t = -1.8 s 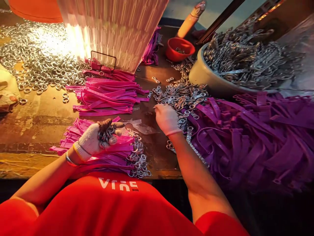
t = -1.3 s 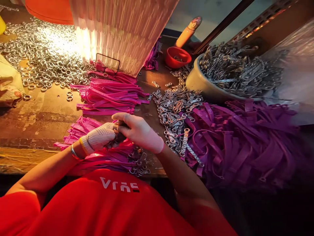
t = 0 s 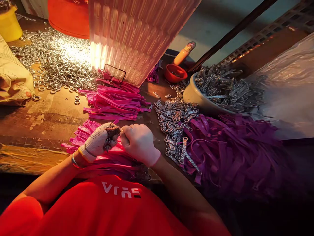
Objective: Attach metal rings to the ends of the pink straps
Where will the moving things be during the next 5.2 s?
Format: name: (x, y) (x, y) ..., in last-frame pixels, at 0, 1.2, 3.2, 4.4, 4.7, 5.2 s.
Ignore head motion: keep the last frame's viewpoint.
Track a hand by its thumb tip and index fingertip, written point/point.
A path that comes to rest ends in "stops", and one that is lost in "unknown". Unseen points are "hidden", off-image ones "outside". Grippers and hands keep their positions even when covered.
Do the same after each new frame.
handful of metal rings: (110, 141) (96, 135) hidden (115, 144) (111, 145) (104, 147)
left hand: (121, 128)/(115, 133) (104, 121)/(104, 121) (111, 127)/(113, 127) (126, 145)/(123, 142) (126, 145)/(128, 134) (116, 135)/(112, 143)
right hand: (120, 133)/(121, 135) (111, 128)/(108, 130) (164, 125)/(167, 124) (119, 136)/(113, 128) (116, 138)/(109, 132) (121, 132)/(117, 125)

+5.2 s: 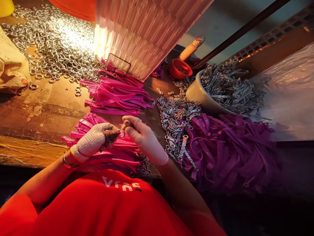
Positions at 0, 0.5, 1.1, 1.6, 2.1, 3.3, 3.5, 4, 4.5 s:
handful of metal rings: (107, 142) (107, 143) (87, 128) (94, 128) (110, 144) hidden hidden (115, 127) (114, 134)
pink strap: hidden hidden (107, 105) (106, 123) (124, 138) (131, 128) (122, 121) hidden hidden
metal ring clasp: (122, 133) (117, 132) (111, 132) (107, 132) hidden hidden hidden hidden hidden
left hand: (121, 130)/(116, 138) (119, 129)/(115, 137) (85, 110)/(95, 113) (99, 117)/(102, 114) (126, 127)/(120, 134) (129, 143)/(123, 150) (117, 137)/(121, 138) (120, 114)/(129, 121) (124, 123)/(129, 125)
right hand: (126, 127)/(122, 120) (119, 133)/(119, 135) (109, 101)/(110, 102) (107, 134)/(110, 136) (130, 130)/(124, 127) (129, 142)/(129, 137) (125, 138)/(129, 132) (172, 118)/(175, 121) (184, 126)/(181, 126)

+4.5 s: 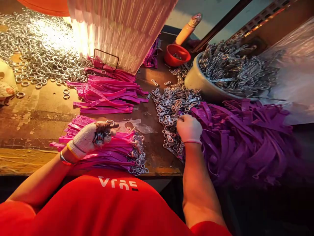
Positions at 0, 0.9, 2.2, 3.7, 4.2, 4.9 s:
handful of metal rings: (101, 137) hidden hidden hidden (104, 131) (107, 142)
pink strap: hidden hidden (112, 97) (102, 124) hidden hidden
metal ring clasp: hidden (116, 131) (141, 118) hidden hidden hidden
left hand: (111, 124)/(117, 125) (117, 136)/(116, 141) (133, 105)/(131, 104) (104, 136)/(105, 137) (109, 115)/(120, 121) (121, 132)/(122, 135)
right hand: (181, 119)/(178, 119) (118, 131)/(118, 124) (145, 118)/(140, 114) (112, 137)/(115, 134) (168, 116)/(171, 116) (116, 136)/(107, 134)

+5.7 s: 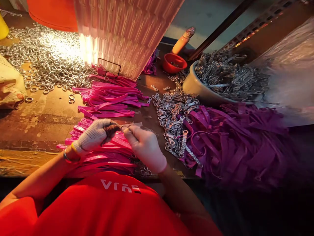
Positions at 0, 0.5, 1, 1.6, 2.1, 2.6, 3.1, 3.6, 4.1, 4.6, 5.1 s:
handful of metal rings: (107, 146) (102, 142) (96, 138) hidden hidden hidden (106, 132) (104, 141) hidden hidden hidden
pink strap: hidden (106, 110) (108, 121) (119, 125) (110, 122) (110, 128) hidden hidden hidden hidden hidden
metal ring clasp: (123, 128) (125, 126) (108, 132) hidden hidden hidden hidden hidden hidden hidden hidden
metal ring clasp: hidden hidden hidden hidden hidden hidden hidden hidden (120, 133) (120, 144) (117, 139)
left hand: (117, 124)/(116, 131) (99, 108)/(101, 108) (109, 122)/(110, 121) (120, 131)/(114, 139) (121, 140)/(117, 146) (107, 136)/(106, 137) (110, 115)/(120, 122) (115, 127)/(115, 135) (116, 134)/(119, 136) (120, 145)/(117, 150) (117, 135)/(109, 145)
right hand: (125, 133)/(123, 136) (127, 126)/(123, 126) (111, 135)/(106, 136) (122, 134)/(117, 128) (123, 142)/(121, 130) (117, 141)/(122, 136) (164, 120)/(171, 121) (172, 122)/(171, 122) (116, 142)/(115, 128) (120, 145)/(117, 137) (115, 144)/(118, 144)

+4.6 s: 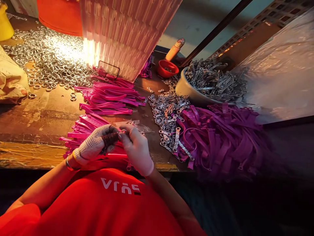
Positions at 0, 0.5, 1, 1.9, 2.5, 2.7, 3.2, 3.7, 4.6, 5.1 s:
handful of metal rings: hidden hidden (104, 127) (87, 117) hidden hidden hidden hidden (111, 140) hidden
pink strap: hidden hidden (116, 101) (107, 134) (111, 157) (110, 158) (110, 158) (117, 132) hidden hidden
metal ring clasp: (121, 133) (118, 130) (118, 142) (119, 169) hidden hidden hidden hidden hidden hidden
metal ring clasp: hidden hidden hidden hidden hidden hidden hidden hidden (132, 122) (121, 130)
left hand: (121, 133)/(118, 139) (118, 125)/(111, 134) (110, 118)/(113, 114) (94, 105)/(99, 101) (126, 133)/(115, 142) (125, 138)/(120, 144) (126, 139)/(124, 144) unknown
right hand: (121, 134)/(118, 128) (117, 135)/(119, 136) (124, 99)/(124, 100) (120, 166)/(121, 173) (127, 133)/(124, 130) (128, 132)/(126, 128) (126, 140)/(127, 138) (141, 135)/(145, 132) (137, 127)/(133, 122) (120, 135)/(119, 137)

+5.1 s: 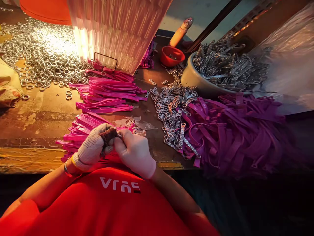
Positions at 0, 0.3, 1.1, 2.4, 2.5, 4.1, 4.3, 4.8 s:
pink strap: hidden hidden (102, 110) (101, 160) (97, 163) (111, 164) (112, 136) hidden
metal ring clasp: (118, 132) (142, 115) hidden (110, 183) (104, 188) hidden hidden hidden
left hand: (119, 130)/(112, 139) (112, 111)/(110, 117) (99, 123)/(100, 122) (87, 131)/(93, 127) (83, 132)/(89, 127) (117, 151)/(119, 154) (98, 147)/(104, 143) (108, 116)/(117, 121)
right hand: (117, 137)/(117, 139) (141, 117)/(136, 117) (113, 107)/(116, 108) (111, 182)/(111, 189) (107, 187)/(107, 193) (119, 148)/(123, 144) (126, 142)/(134, 137) (173, 116)/(171, 115)

